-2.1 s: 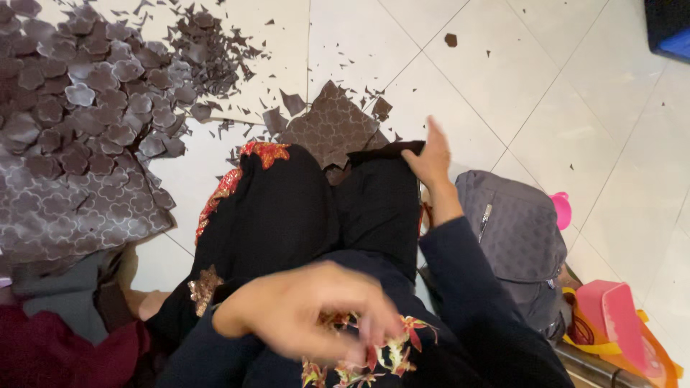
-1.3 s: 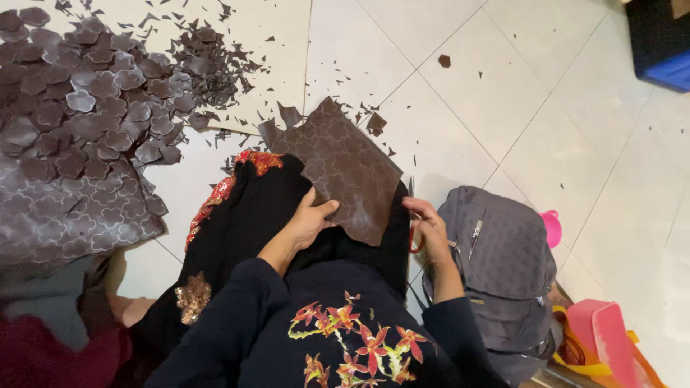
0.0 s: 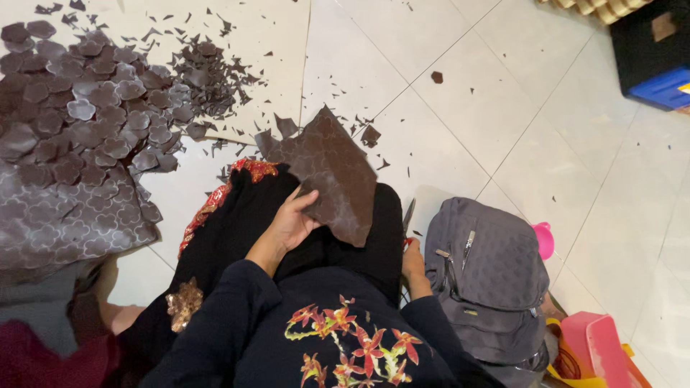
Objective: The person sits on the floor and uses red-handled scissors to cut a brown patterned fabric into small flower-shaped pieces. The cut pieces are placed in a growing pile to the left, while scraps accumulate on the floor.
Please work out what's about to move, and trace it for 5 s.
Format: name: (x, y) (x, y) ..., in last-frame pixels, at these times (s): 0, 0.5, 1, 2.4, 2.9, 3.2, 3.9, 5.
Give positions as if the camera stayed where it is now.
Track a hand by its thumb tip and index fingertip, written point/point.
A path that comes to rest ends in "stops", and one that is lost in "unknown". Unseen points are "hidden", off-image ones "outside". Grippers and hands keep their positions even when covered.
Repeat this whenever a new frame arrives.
red-handled scissors: (406, 235) (414, 240) (420, 220) (341, 225) (344, 225) stops
brown patterned fabric sheet: (335, 181) (336, 189) (320, 175) (311, 162) (311, 161) (311, 161) (314, 162) (328, 162)
left hand: (317, 188)/(324, 173) (325, 199)/(332, 186) (308, 179)/(330, 174) (318, 180)/(328, 169) (320, 182)/(329, 172) (320, 183)/(331, 172) (322, 184)/(333, 174) (327, 186)/(337, 179)
right hand: (390, 239)/(410, 224) (397, 242)/(422, 230) (409, 236)/(408, 213) (334, 230)/(330, 222) (337, 232)/(334, 226) stops

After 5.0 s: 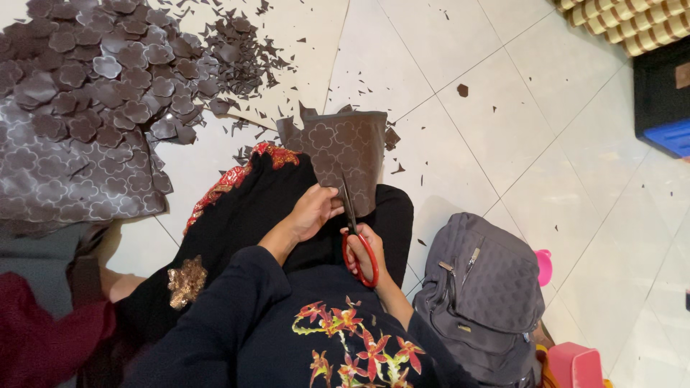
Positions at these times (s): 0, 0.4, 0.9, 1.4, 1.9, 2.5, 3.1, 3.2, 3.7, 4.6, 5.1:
red-handled scissors: (353, 227) (352, 229) (353, 232) (393, 265) (391, 266) (385, 261) (381, 263) (382, 264) (386, 272) stops
brown patterned fabric sheet: (345, 158) (338, 162) (341, 170) (314, 158) (355, 167) (362, 174) (352, 165) (352, 165) (363, 177) (366, 178) (354, 164)
left hand: (341, 182)/(351, 177) (337, 178)/(323, 154) (335, 177)/(317, 157) (312, 168)/(289, 155) (341, 185)/(323, 153) (350, 194)/(344, 162) (349, 204)/(337, 162) (349, 207)/(336, 161) (355, 220)/(345, 168) (358, 226)/(352, 177) (352, 216)/(343, 204)
right hand: (347, 230)/(340, 227) (340, 234)/(346, 230) (348, 245)/(354, 243) (419, 291)/(379, 278) (419, 295)/(378, 285) (400, 279)/(375, 284) (396, 289)/(370, 282) (399, 291)/(369, 283) (410, 299)/(373, 293) (402, 299)/(385, 306) (403, 296)/(378, 294)

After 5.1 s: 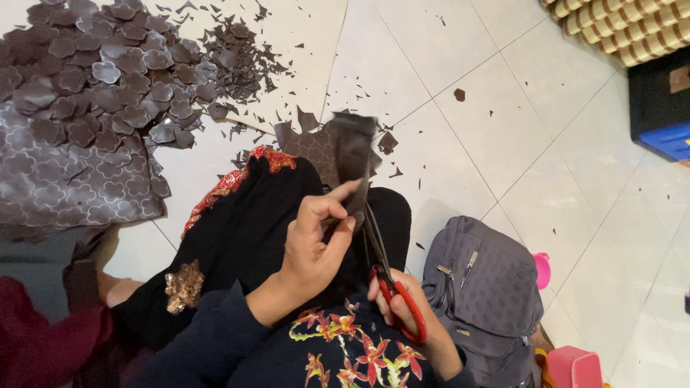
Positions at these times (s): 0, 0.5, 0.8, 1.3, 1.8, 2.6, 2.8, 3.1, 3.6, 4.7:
red-handled scissors: (386, 274) (392, 274) (394, 281) (388, 277) (385, 274) (391, 273) (394, 273) (399, 273) (413, 272) (387, 265)
brown patterned fabric sheet: (351, 167) (363, 181) (375, 189) (376, 195) (365, 194) (375, 191) (376, 192) (380, 195) (387, 207) (372, 192)
left hand: (350, 220)/(340, 207) (345, 221)/(356, 178) (349, 227)/(360, 177) (351, 234)/(367, 184) (358, 238)/(360, 181) (363, 243)/(366, 183) (363, 245)/(369, 184) (361, 249)/(373, 187) (358, 255)/(385, 196) (359, 219)/(352, 164)
right hand: (401, 300)/(377, 297) (417, 297)/(376, 298) (424, 300)/(383, 300) (410, 306)/(371, 295) (405, 305)/(369, 292) (411, 303)/(386, 294) (418, 303)/(394, 295) (422, 303)/(401, 292) (434, 297)/(421, 287) (387, 291)/(378, 281)

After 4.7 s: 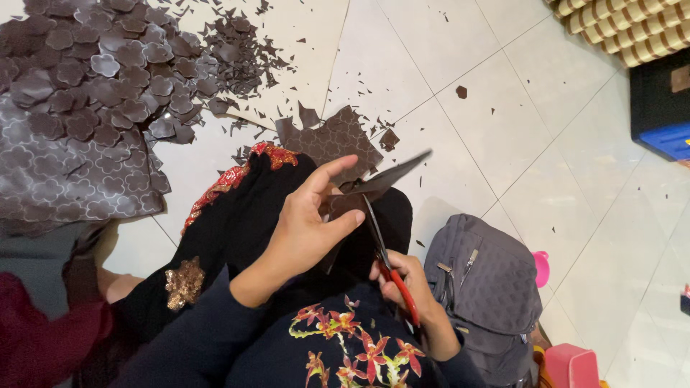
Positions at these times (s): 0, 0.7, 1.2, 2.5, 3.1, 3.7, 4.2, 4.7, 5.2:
red-handled scissors: (387, 263) (389, 266) (387, 266) (397, 250) (410, 215) (382, 238) (379, 244) stops
brown patterned fabric sheet: (375, 190) (376, 194) (373, 197) (378, 190) (395, 214) stops
small brown flower-shaped fabric piece: (345, 208) (345, 209) (343, 210) (343, 197) (375, 218) (360, 204) (356, 202) (362, 206) (361, 206)
left hand: (360, 217)/(354, 161) (359, 222)/(360, 159) (355, 224)/(363, 156) (356, 209)/(359, 159) (370, 217)/(369, 206) (364, 207)/(365, 189) stops
right hand: (387, 289)/(378, 278) (400, 291)/(389, 289) (401, 288)/(383, 291) (423, 274)/(381, 278) (379, 235)/(379, 234) (389, 277)/(361, 241) (390, 286)/(356, 249) (394, 286)/(359, 255) (410, 289)/(369, 274)

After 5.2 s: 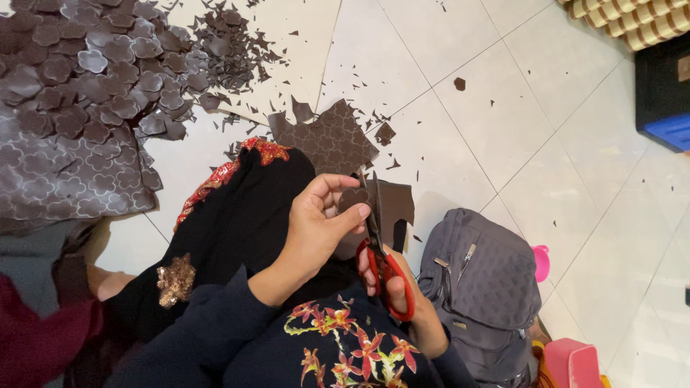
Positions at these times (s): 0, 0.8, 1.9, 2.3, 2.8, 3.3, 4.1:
left hand: (364, 208)/(357, 186) (363, 208)/(358, 186) (360, 204)/(343, 194) (358, 205)/(343, 193) (359, 205)/(345, 190) (358, 204)/(346, 189) (352, 206)/(349, 184)
right hand: (403, 285)/(365, 270) (404, 284)/(371, 275) (388, 280)/(353, 245) (398, 283)/(356, 257) (405, 284)/(368, 269) (407, 283)/(371, 273) (402, 279)/(362, 253)

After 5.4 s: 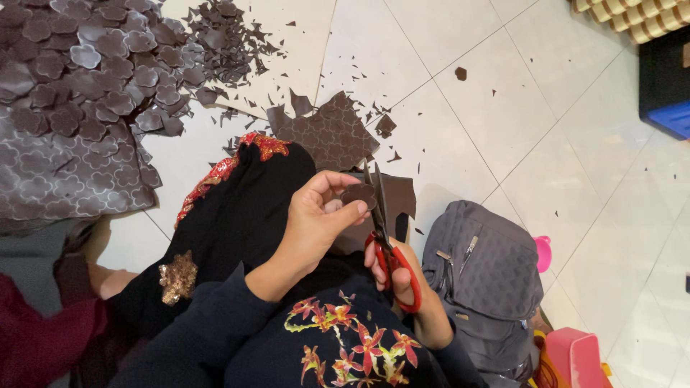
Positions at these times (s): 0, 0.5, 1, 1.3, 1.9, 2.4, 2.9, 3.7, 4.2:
red-handled scissors: (384, 237) (380, 237) (412, 222) (428, 223) (413, 220) (410, 214) (387, 248) (367, 243) (369, 246)
brown patterned fabric sheet: (378, 209) (378, 209) (378, 209) (378, 209) (363, 213) (364, 172) (331, 152) (337, 150) (337, 150)
small brown flower-shaped fabric piece: (359, 197) (353, 196) (179, 116) (81, 59) hidden hidden hidden hidden hidden
left hand: (362, 204)/(358, 184) (355, 201)/(351, 183) (180, 112)/(165, 105) (97, 56)/(69, 47) (331, 260)/(348, 206) (353, 204)/(352, 178) (334, 179)/(334, 160) (344, 192)/(345, 166) (345, 193)/(347, 169)
right hand: (410, 278)/(371, 263) (407, 278)/(355, 251) (433, 260)/(388, 235) (445, 255)/(402, 230) (407, 228)/(402, 233) (418, 232)/(384, 229) (389, 256)/(376, 263) (368, 259)/(363, 267) (376, 258)/(367, 270)

